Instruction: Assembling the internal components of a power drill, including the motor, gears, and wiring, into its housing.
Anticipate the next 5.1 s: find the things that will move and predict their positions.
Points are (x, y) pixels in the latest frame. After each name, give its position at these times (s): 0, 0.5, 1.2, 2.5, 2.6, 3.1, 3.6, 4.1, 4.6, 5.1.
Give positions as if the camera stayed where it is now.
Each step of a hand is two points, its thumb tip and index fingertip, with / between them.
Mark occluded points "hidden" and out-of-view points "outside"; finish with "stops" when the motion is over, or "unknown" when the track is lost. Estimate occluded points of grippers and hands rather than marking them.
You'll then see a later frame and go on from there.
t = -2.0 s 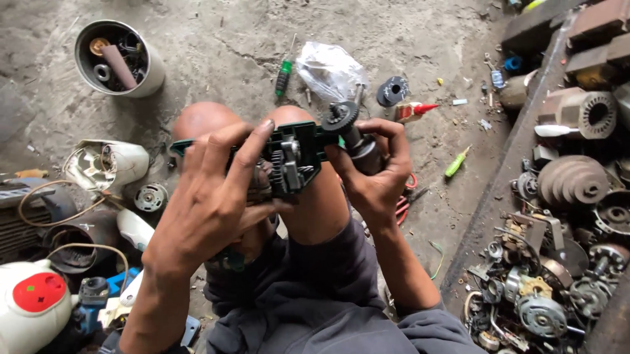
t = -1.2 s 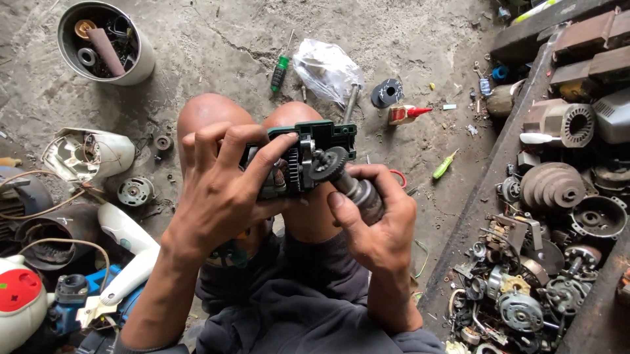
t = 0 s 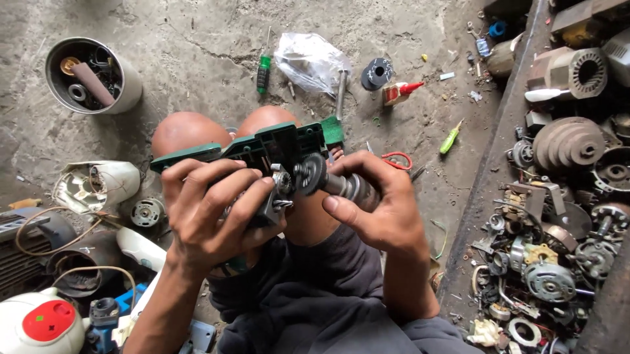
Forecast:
green drill housing with motor: (251, 162) (253, 162) (227, 175) (232, 192) (226, 196) (224, 198) (207, 207) (221, 203) (218, 193) (238, 192)
drill chuck with spindle and gear: (345, 187) (353, 188) (304, 198) (313, 199) (309, 200) (303, 189) (296, 186) (296, 199) (296, 205) (348, 193)
left hand: (283, 201)/(274, 178) (279, 188)/(280, 184) (284, 214)/(257, 183) (274, 224)/(229, 170) (264, 233)/(220, 184) (136, 255)/(91, 232) (176, 233)/(137, 214) (182, 262)/(99, 208) (265, 223)/(238, 169) (274, 209)/(241, 176)
right hand: (330, 206)/(331, 177) (344, 200)/(337, 170) (280, 227)/(304, 182) (298, 222)/(323, 186) (294, 221)/(313, 186) (286, 217)/(309, 174) (278, 212)/(297, 171) (281, 209)/(301, 185) (291, 226)/(294, 196) (340, 212)/(330, 180)

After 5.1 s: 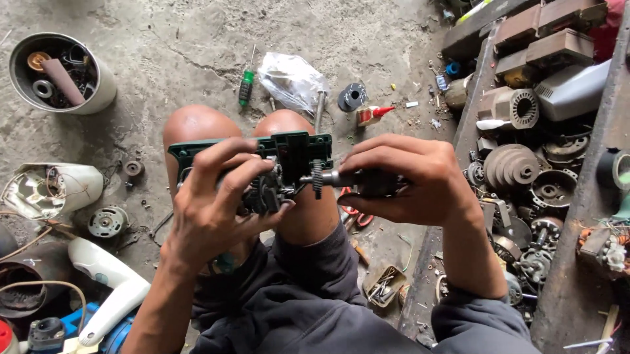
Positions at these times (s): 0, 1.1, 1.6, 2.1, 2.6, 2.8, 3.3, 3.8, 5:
green drill housing with motor: (258, 177) (245, 182) (242, 184) (245, 187) (239, 186) (240, 186) (248, 185) (264, 183) (254, 188)
drill chuck with spindle and gear: (359, 180) (330, 175) (325, 171) (333, 179) (335, 171) (335, 174) (339, 172) (344, 163) (346, 175)
left hand: (285, 198)/(267, 160) (285, 205)/(269, 154) (286, 204)/(266, 154) (275, 204)/(269, 153) (286, 213)/(274, 163) (285, 213)/(279, 159) (292, 208)/(280, 158) (272, 214)/(268, 164) (291, 218)/(264, 141)
right hand: (349, 198)/(346, 167) (319, 197)/(313, 162) (312, 196)/(303, 160) (344, 202)/(329, 154) (338, 190)/(333, 148) (337, 191)/(333, 152) (339, 196)/(333, 148) (338, 194)/(358, 139) (348, 195)/(362, 155)

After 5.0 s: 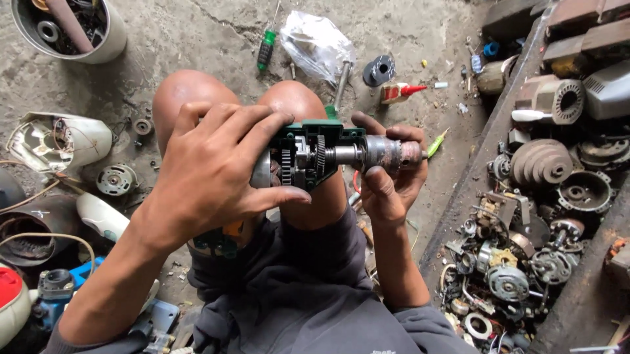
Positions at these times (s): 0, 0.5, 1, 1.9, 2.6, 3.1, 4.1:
green drill housing with motor: (268, 162) (269, 163) (250, 170) (264, 162) (265, 169) (261, 171) (252, 167)
drill chuck with spindle and gear: (372, 154) (369, 144) (363, 145) (368, 137) (367, 143) (377, 148) (362, 146)
small flat metal strip: hidden hidden hidden hidden hidden (196, 274) (262, 241)
left hand: (307, 198)/(281, 109) (266, 157)/(286, 105) (219, 199)/(195, 144) (194, 271)/(178, 251) (180, 257)/(180, 250) (178, 270)/(170, 267) (241, 249)/(240, 248)
right hand: (373, 177)/(393, 132) (368, 157)/(387, 120) (367, 158)/(385, 120) (378, 152)/(392, 112) (374, 161)/(393, 117) (381, 166)/(397, 122) (369, 163)/(386, 121)

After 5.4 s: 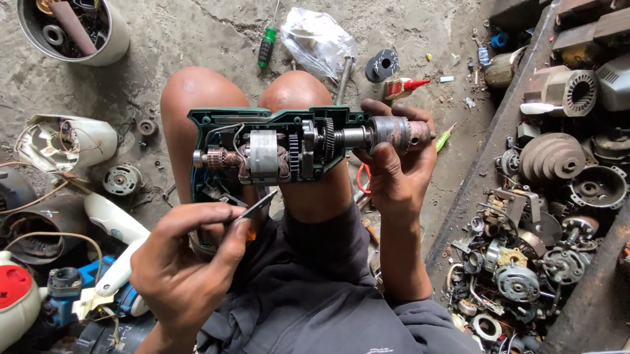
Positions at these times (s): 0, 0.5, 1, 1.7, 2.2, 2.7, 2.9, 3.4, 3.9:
green drill housing with motor: (263, 155) (265, 157) (277, 156) (269, 149) (288, 143) (286, 141) (289, 140) (295, 146) (296, 148)
small flat metal strip: (256, 206) (190, 243) (202, 244) hidden hidden hidden hidden hidden hidden
left hand: (243, 226)/(222, 212) (187, 254)/(174, 242) (207, 248)/(199, 244) (177, 239)/(186, 219) (303, 182)/(321, 84) (296, 175)/(313, 110) (305, 166)/(318, 111) (311, 172)/(329, 114) (315, 168)/(335, 113)
right hand: (381, 154)/(401, 110) (394, 151)/(400, 105) (397, 146)/(405, 104) (389, 140)/(399, 101) (376, 145)/(388, 103) (377, 153)/(394, 110) (382, 156)/(401, 112) (391, 163)/(415, 117) (391, 155)/(414, 114)

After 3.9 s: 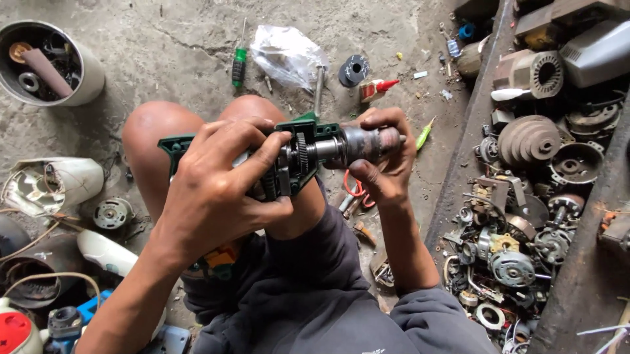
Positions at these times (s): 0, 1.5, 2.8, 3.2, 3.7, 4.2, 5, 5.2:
green drill housing with motor: (256, 172) (241, 172) (243, 163) (240, 158) (230, 162) (247, 169) (221, 185) (217, 185)
drill chuck with spindle and gear: (349, 147) (335, 143) (338, 165) (328, 146) (315, 138) stops
left hand: (279, 188)/(287, 135) (297, 198)/(275, 107) (290, 181)/(276, 119) (285, 171)/(270, 116) (272, 167)/(259, 118) (267, 142)/(238, 120) (237, 204)/(224, 158) (239, 204)/(214, 165)
right hand: (350, 166)/(368, 124) (335, 146)/(348, 127) (330, 187)/(360, 149) (328, 173)/(350, 122) (314, 161)/(332, 117) (312, 160)/(329, 120) (319, 158)/(333, 111) (316, 160)/(332, 112)

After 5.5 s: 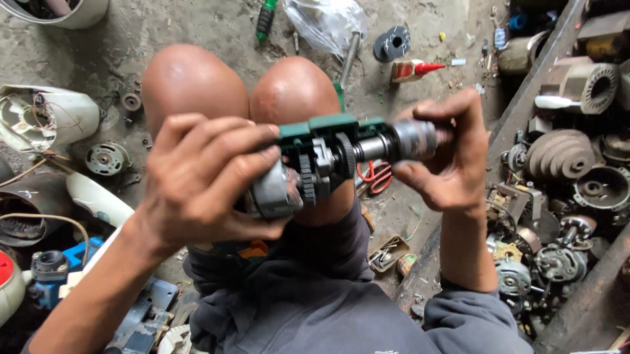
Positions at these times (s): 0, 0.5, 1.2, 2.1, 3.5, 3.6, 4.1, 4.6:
green drill housing with motor: (276, 172) (275, 162) (275, 157) (289, 167) (283, 182) (284, 182) (285, 165) (274, 163)
drill chuck with spindle and gear: (399, 144) (393, 140) (395, 150) (402, 156) (392, 155) (392, 155) (386, 151) (383, 149)
left hand: (294, 202)/(274, 147) (287, 194)/(282, 139) (313, 190)/(294, 147) (316, 194)/(312, 156) (332, 240)/(301, 147) (330, 205)/(306, 122) (324, 173)/(313, 117) (336, 167)/(322, 108)
right hand: (396, 172)/(432, 117) (393, 168)/(427, 117) (394, 176)/(430, 128) (396, 187)/(437, 135) (385, 181)/(424, 131) (387, 183)/(424, 133) (382, 182)/(419, 129) (376, 179)/(418, 127)

